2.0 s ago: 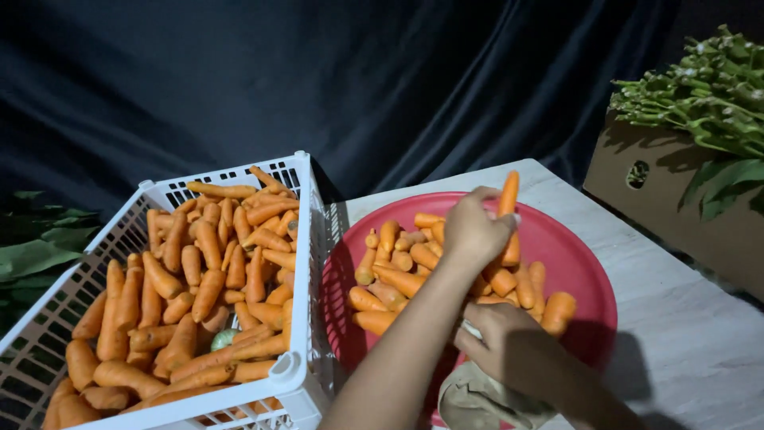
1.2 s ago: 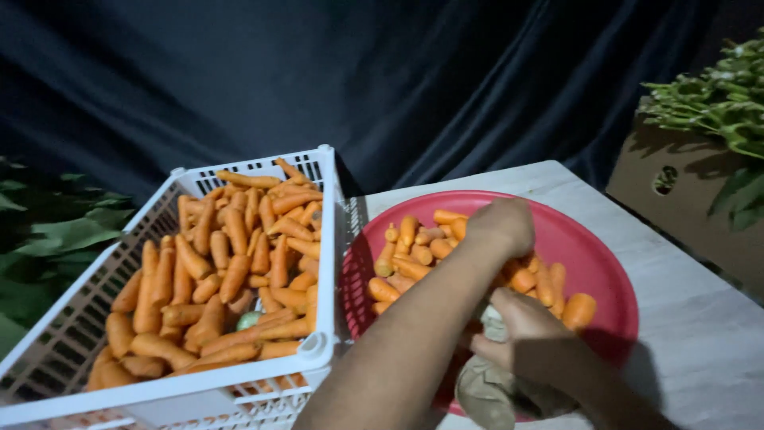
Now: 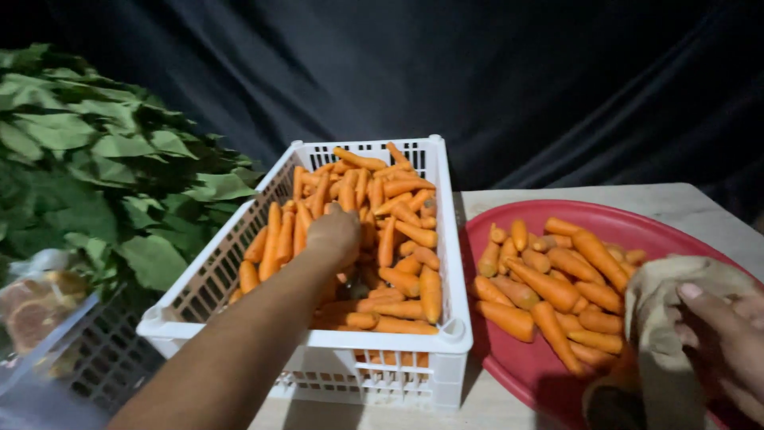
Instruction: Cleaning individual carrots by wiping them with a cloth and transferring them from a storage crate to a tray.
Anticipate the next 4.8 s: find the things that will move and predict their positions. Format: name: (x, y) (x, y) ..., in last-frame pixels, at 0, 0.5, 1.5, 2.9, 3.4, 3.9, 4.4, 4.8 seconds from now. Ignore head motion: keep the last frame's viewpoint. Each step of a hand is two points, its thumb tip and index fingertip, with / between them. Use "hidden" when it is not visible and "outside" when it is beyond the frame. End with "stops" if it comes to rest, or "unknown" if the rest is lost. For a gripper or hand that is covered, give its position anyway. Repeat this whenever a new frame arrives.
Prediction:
beige wiping cloth: (668, 328) (663, 337) (654, 354) (654, 380) (658, 393) (651, 391) (644, 380) (652, 394)
short tapered carrot: hidden hidden (642, 305) (643, 318) (660, 334) (646, 329) (637, 317) (661, 329)
left hand: (344, 241)/(347, 219) (364, 219)/(356, 209) (643, 344)/(637, 305) (642, 345)/(636, 304) (640, 352)/(662, 313) (636, 351)/(646, 306) (631, 336)/(632, 302) (650, 341)/(647, 302)
right hand: (681, 288)/(665, 293) (722, 280)/(676, 268) (622, 321)/(639, 278) (699, 294)/(626, 271) (683, 288)/(641, 294) (659, 295)/(625, 287) (642, 308)/(623, 268) (684, 293)/(646, 280)

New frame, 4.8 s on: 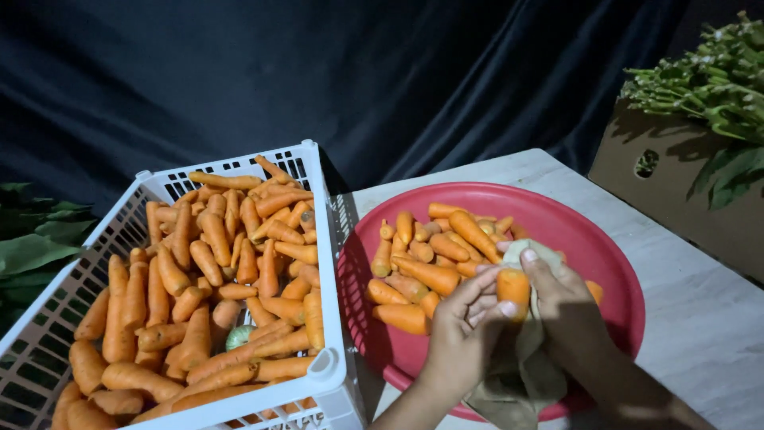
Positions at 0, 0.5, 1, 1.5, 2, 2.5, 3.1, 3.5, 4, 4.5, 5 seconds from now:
beige wiping cloth: (523, 352) (513, 358) (505, 355) (504, 363) (532, 346) (532, 350) (532, 351) (521, 370) (530, 331) (514, 345) (527, 346)
short tapered carrot: (513, 294) (509, 291) (495, 274) (493, 287) (511, 293) (507, 287) (524, 292) (508, 292) (508, 276) (499, 281) (513, 297)
left hand: (511, 304)/(506, 268) (515, 307)/(502, 275) (485, 288)/(486, 263) (500, 298)/(487, 281) (487, 284)/(496, 256) (496, 289)/(484, 269) (526, 319)/(506, 292) (514, 305)/(506, 277) (494, 292)/(474, 265) (507, 303)/(492, 274) (524, 315)/(515, 270)
right hand: (529, 253)/(503, 246) (520, 259)/(485, 257) (549, 288)/(522, 269) (500, 288)/(517, 273) (543, 237)/(518, 269) (547, 242)/(526, 258) (556, 243)/(522, 247) (527, 257)/(509, 228) (577, 223)/(537, 215) (508, 289)/(506, 223) (543, 244)/(502, 236)

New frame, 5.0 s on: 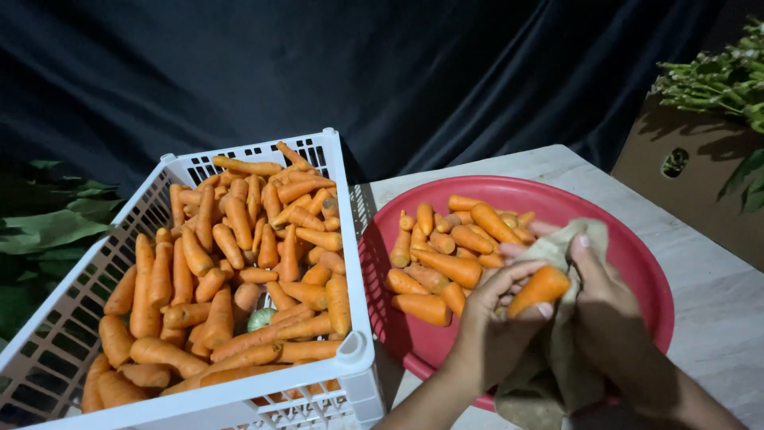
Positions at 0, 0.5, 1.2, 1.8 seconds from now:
beige wiping cloth: (552, 340) (549, 357) (541, 354) (541, 356)
left hand: (550, 310)/(541, 264) (542, 306)/(533, 270) (535, 293)/(535, 264) (523, 285)/(531, 267)
right hand: (574, 238)/(528, 230) (555, 242)/(520, 239) (559, 247)/(518, 219) (554, 253)/(524, 223)

